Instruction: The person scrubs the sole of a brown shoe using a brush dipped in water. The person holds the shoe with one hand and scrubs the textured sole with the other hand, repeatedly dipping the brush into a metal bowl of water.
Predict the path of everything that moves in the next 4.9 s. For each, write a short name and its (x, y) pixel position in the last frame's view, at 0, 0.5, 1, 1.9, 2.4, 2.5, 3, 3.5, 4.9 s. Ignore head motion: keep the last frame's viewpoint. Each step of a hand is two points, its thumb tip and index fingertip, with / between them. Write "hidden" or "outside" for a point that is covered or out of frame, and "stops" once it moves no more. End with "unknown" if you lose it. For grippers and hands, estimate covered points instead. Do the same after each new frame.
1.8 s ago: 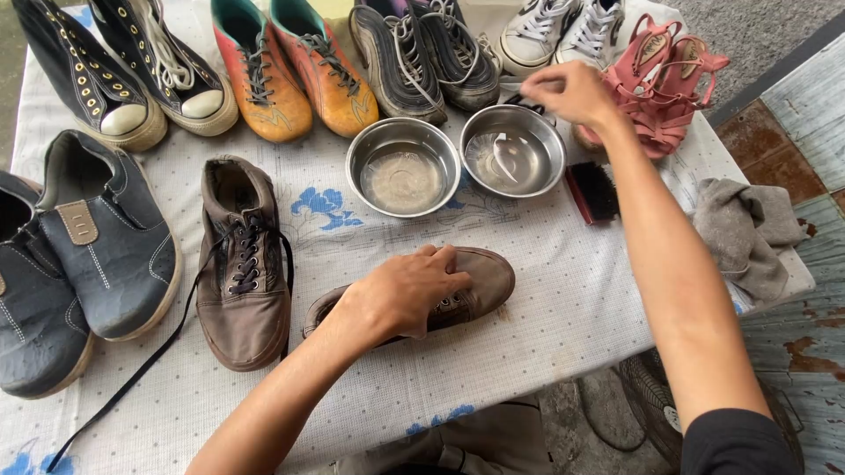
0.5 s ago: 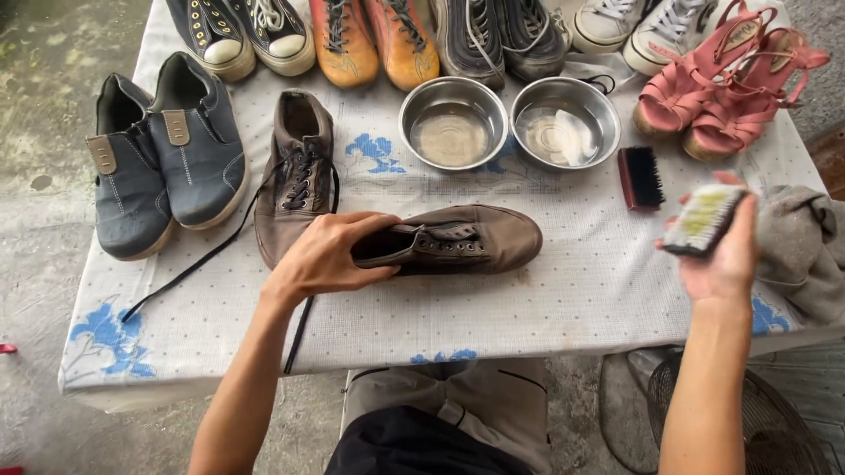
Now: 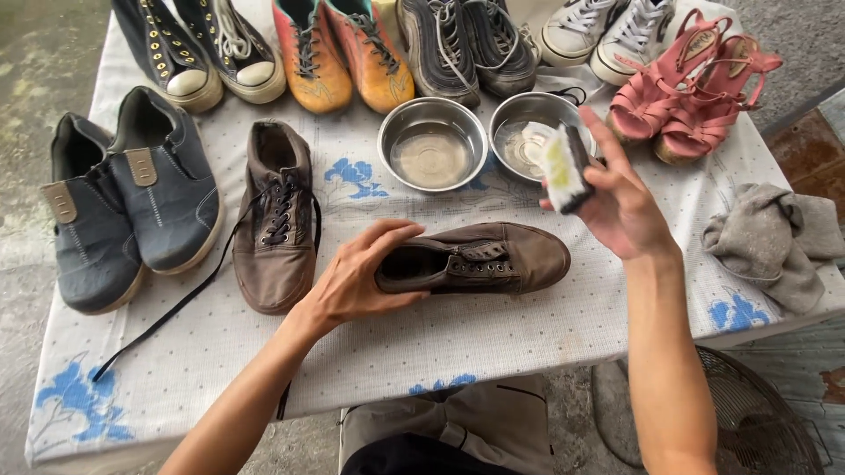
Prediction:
brown sneaker without laces: (469, 261) (466, 254) (468, 253) (457, 283) stops
black scrub brush with white bristles: (566, 169) (547, 107) (528, 136) (532, 141) (528, 140) (529, 138) (530, 138) (560, 108) (544, 113)
left hand: (424, 295)/(420, 227) (426, 289)/(406, 282) (419, 276)/(408, 286) (405, 264)/(406, 283) (411, 257)/(434, 239) (417, 253)/(446, 239) (409, 257)/(447, 249) (409, 268)/(447, 249) (415, 269)/(447, 249)
right hand: (584, 176)/(582, 106) (521, 126)/(562, 83) (511, 157)/(541, 114) (508, 156)/(542, 115) (506, 158)/(540, 117) (507, 153)/(540, 113) (512, 152)/(538, 115) (553, 110)/(561, 86) (543, 125)/(547, 92)

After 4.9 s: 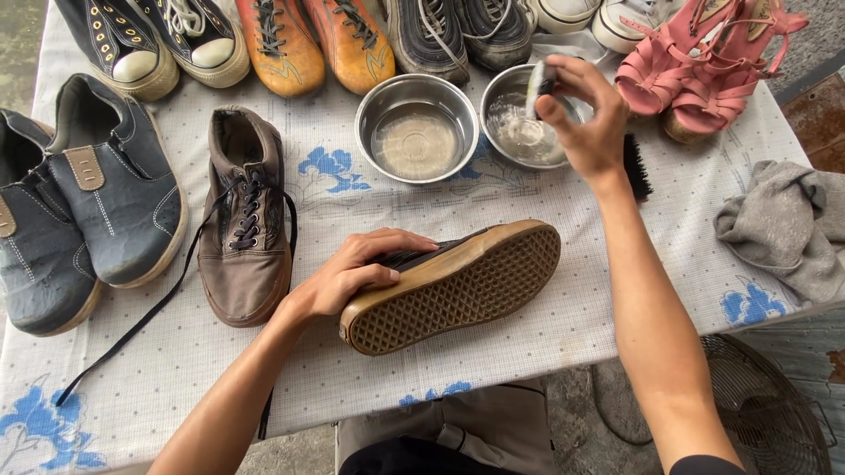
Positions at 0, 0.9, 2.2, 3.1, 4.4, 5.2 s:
brown sneaker without laces: (452, 285) (451, 285) (439, 298) (450, 307) (446, 311) (437, 308)
left hand: (398, 277)/(434, 250) (398, 274)/(435, 248) (415, 308)/(428, 239) (425, 333)/(448, 249) (416, 248)/(418, 240) (407, 235)/(439, 239)
right hand: (541, 106)/(545, 65) (529, 104)/(544, 71) (548, 94)/(550, 70) (552, 92)/(560, 61) (560, 86)/(555, 62) (558, 88)/(551, 64)

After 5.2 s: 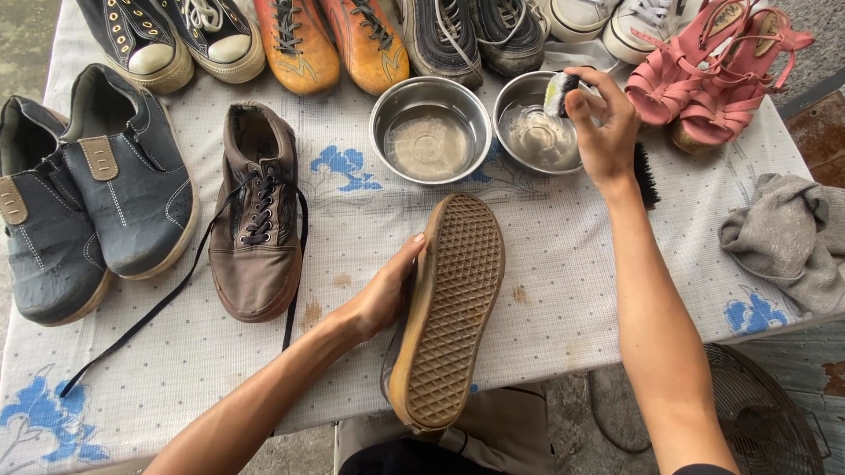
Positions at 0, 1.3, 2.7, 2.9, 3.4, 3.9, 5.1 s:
black scrub brush with white bristles: (561, 95) (551, 81) (535, 88) (558, 66) (570, 83) (609, 43) (544, 156)
left hand: (419, 238)/(449, 243) (432, 245)/(448, 255) (424, 238)/(456, 244) (429, 242)/(445, 261) (428, 243)/(451, 257) (427, 242)/(454, 250) (420, 243)/(442, 217)
right hand: (572, 98)/(564, 74) (517, 87)/(555, 53) (499, 98)/(535, 62) (532, 76)/(556, 42) (547, 84)/(565, 59) (585, 55)/(617, 13) (550, 203)/(542, 132)

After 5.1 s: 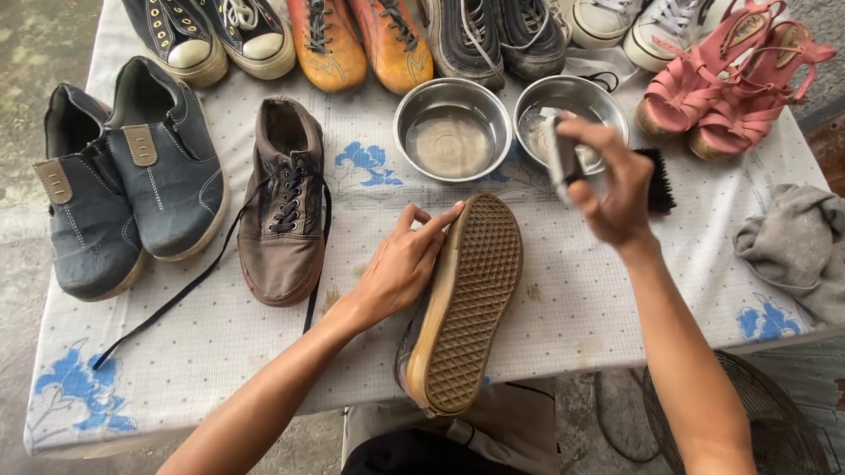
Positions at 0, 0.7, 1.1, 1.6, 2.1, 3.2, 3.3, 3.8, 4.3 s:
black scrub brush with white bristles: (564, 154) (499, 232) (502, 215) (491, 215) (491, 234) (500, 196) (491, 227) (505, 199) (496, 229)
left hand: (439, 236)/(461, 212) (458, 253)/(458, 205) (455, 244)/(461, 199) (454, 250)/(459, 203) (452, 246)/(458, 199) (453, 251)/(459, 205) (452, 251)/(458, 204) (454, 254)/(460, 207) (456, 258)/(463, 212)
right hand: (569, 200)/(563, 132) (498, 275)/(482, 213) (503, 255)/(490, 199) (489, 260)/(478, 203) (484, 281)/(469, 221) (487, 236)/(491, 182) (485, 270)/(474, 212) (493, 238)/(499, 186) (494, 272)/(483, 215)

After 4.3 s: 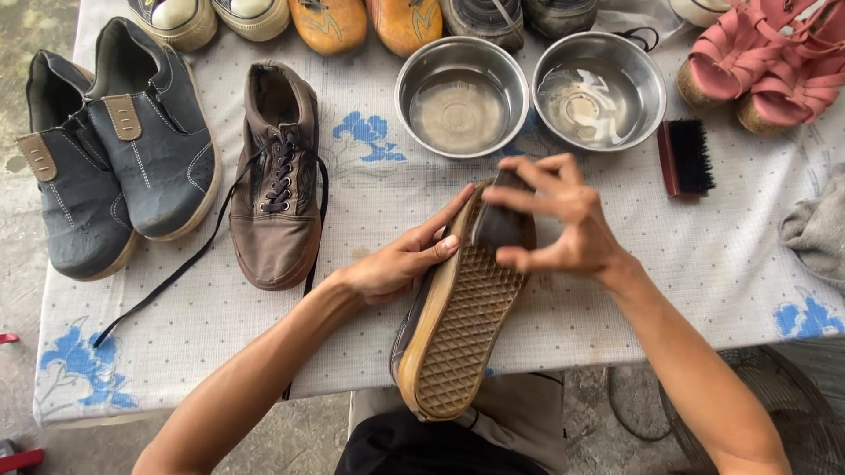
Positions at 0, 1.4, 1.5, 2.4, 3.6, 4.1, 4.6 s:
brown sneaker without laces: (463, 298) (464, 298) (465, 299) (464, 299) (458, 314) stops
black scrub brush with white bristles: (502, 211) (496, 202) (510, 169) (500, 178) (507, 222) (536, 201) (537, 221)
left hand: (457, 243)/(467, 190) (456, 248)/(465, 198) (459, 249)/(468, 200) (460, 253)/(471, 202) (473, 253)/(488, 197) (477, 245)/(495, 191) (475, 232)/(494, 183)
right hand: (499, 258)/(488, 194) (481, 252)/(485, 186) (483, 216)/(500, 154) (475, 221)/(491, 161) (485, 270)/(497, 205) (515, 243)/(528, 186) (518, 268)/(525, 206)

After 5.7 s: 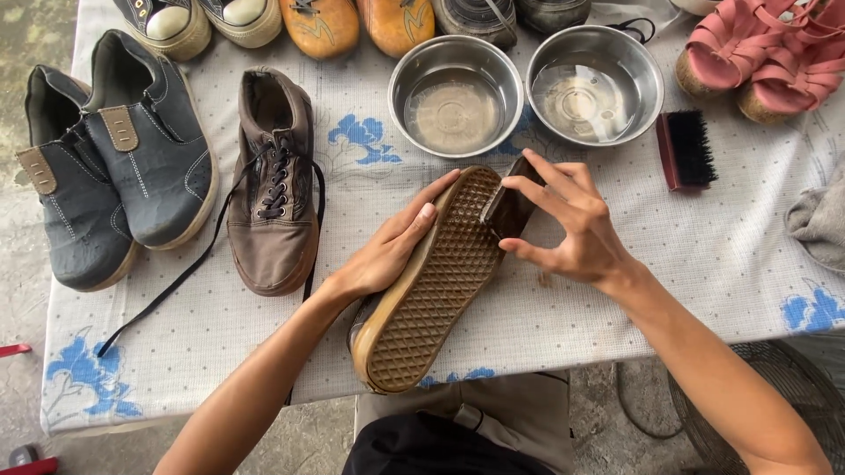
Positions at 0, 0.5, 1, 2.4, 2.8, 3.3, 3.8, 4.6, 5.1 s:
brown sneaker without laces: (429, 281) (408, 292) (414, 286) (414, 288) (409, 291) (408, 291) (409, 289) (408, 289) (403, 297)
black scrub brush with white bristles: (512, 199) (509, 238) (509, 201) (492, 186) (504, 185) (489, 196) (476, 200) (493, 176) (482, 192)
left hand: (433, 204)/(460, 166) (434, 217)/(468, 194) (431, 217)/(466, 191) (430, 210)/(461, 186) (431, 227)/(458, 186) (403, 281)/(431, 218) (405, 275)/(427, 230) (404, 279)/(420, 236) (383, 330)/(421, 258)
right hand: (503, 247)/(505, 184) (512, 296)/(496, 231) (497, 247)/(497, 184) (474, 220)/(494, 161) (485, 220)/(508, 160) (472, 242)/(485, 174) (457, 239)/(472, 177) (471, 211)/(492, 158) (466, 237)/(475, 169)

